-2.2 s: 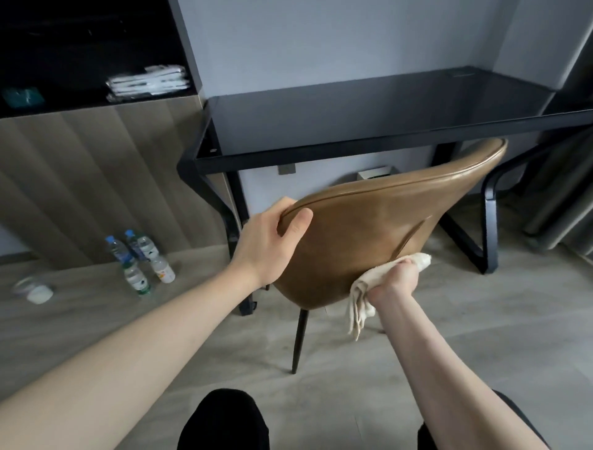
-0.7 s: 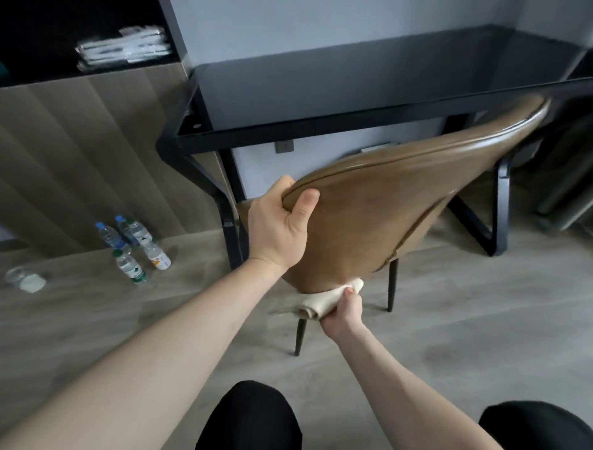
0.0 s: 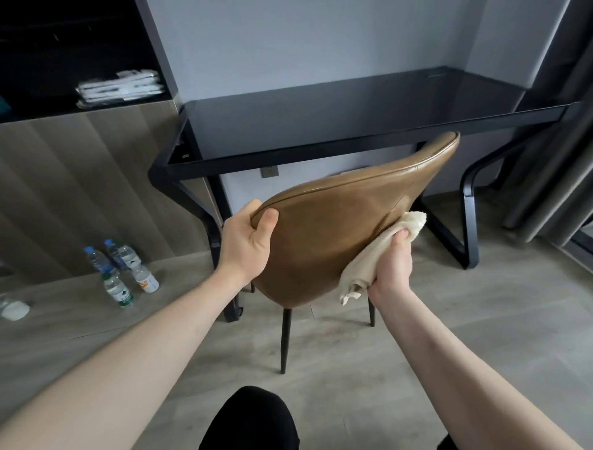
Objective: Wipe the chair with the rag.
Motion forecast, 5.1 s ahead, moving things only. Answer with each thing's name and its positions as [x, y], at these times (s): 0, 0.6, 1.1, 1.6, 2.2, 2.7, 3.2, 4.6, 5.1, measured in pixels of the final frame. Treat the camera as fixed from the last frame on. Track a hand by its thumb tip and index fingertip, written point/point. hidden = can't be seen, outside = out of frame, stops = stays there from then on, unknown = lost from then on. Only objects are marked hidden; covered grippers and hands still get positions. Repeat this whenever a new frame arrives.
cream cloth rag: [376, 253] [376, 256] [383, 230] [388, 240] [431, 177] [443, 163] [443, 164] [379, 249] [354, 304]
brown leather chair: [332, 232] [330, 229] [332, 241] [339, 230] [332, 242] [343, 233] [326, 247] [326, 248] [362, 233]
left hand: [276, 202]/[265, 226] [270, 196]/[264, 218] [408, 164]/[372, 185] [403, 166]/[348, 186] [398, 171]/[365, 202] [396, 170]/[373, 202] [375, 181]/[331, 211] [412, 190]/[386, 167] [399, 188]/[372, 182]
right hand: [402, 229]/[391, 232] [397, 233]/[391, 234] [395, 218]/[403, 204] [406, 218]/[402, 215] [434, 172]/[455, 142] [455, 139]/[442, 131] [457, 154]/[443, 149] [392, 234]/[386, 228] [365, 278]/[357, 278]

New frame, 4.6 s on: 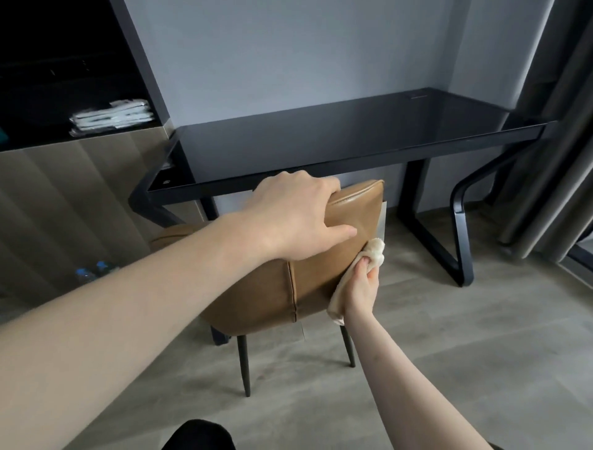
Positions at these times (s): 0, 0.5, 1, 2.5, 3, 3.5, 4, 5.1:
cream cloth rag: [355, 274] [339, 327] [334, 323] [327, 258] [305, 234] [349, 231] [312, 268] [301, 302]
brown leather chair: [283, 278] [315, 284] [309, 278] [281, 267] [271, 257] [298, 248] [301, 242] [318, 240]
left hand: [364, 221]/[342, 196] [354, 218]/[329, 211] [354, 213]/[331, 209] [322, 173]/[331, 203] [200, 202]/[196, 242] [239, 196]/[218, 220] [240, 194]/[218, 221] [253, 186]/[234, 213]
right hand: [368, 258]/[362, 252] [350, 301]/[343, 300] [349, 301]/[345, 306] [338, 240]/[365, 226] [296, 226]/[353, 197] [359, 219]/[365, 219] [320, 251]/[335, 254] [317, 282]/[309, 287]

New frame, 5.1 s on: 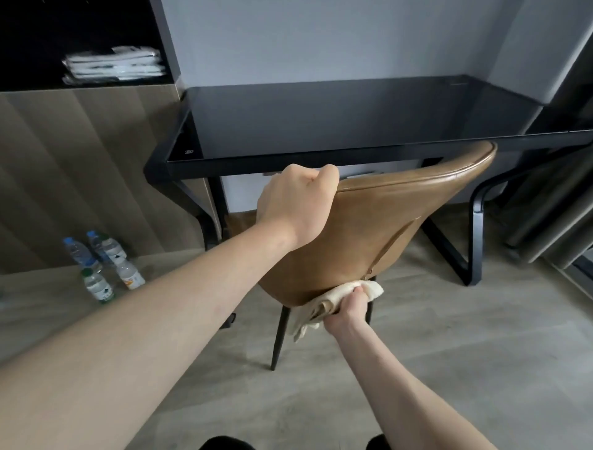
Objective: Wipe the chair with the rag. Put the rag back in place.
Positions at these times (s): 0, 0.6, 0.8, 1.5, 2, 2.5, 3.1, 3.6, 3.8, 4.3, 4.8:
cream cloth rag: [334, 302] [479, 210] [503, 168] [454, 135] [392, 146] outside outside outside outside outside [15, 56]
brown leather chair: [350, 234] [350, 255] [347, 256] [339, 271] [362, 257] [382, 255] [382, 255] hidden hidden hidden hidden
left hand: [324, 172]/[307, 207] [325, 190]/[331, 220] [340, 183]/[337, 205] [304, 196]/[307, 195] [220, 132]/[225, 132] outside outside outside outside outside outside
right hand: [355, 282]/[341, 286] [463, 201]/[451, 199] [524, 132]/[507, 154] [411, 116]/[408, 158] [313, 128]/[309, 157] outside outside outside outside outside/[26, 28] [28, 44]/[58, 47]

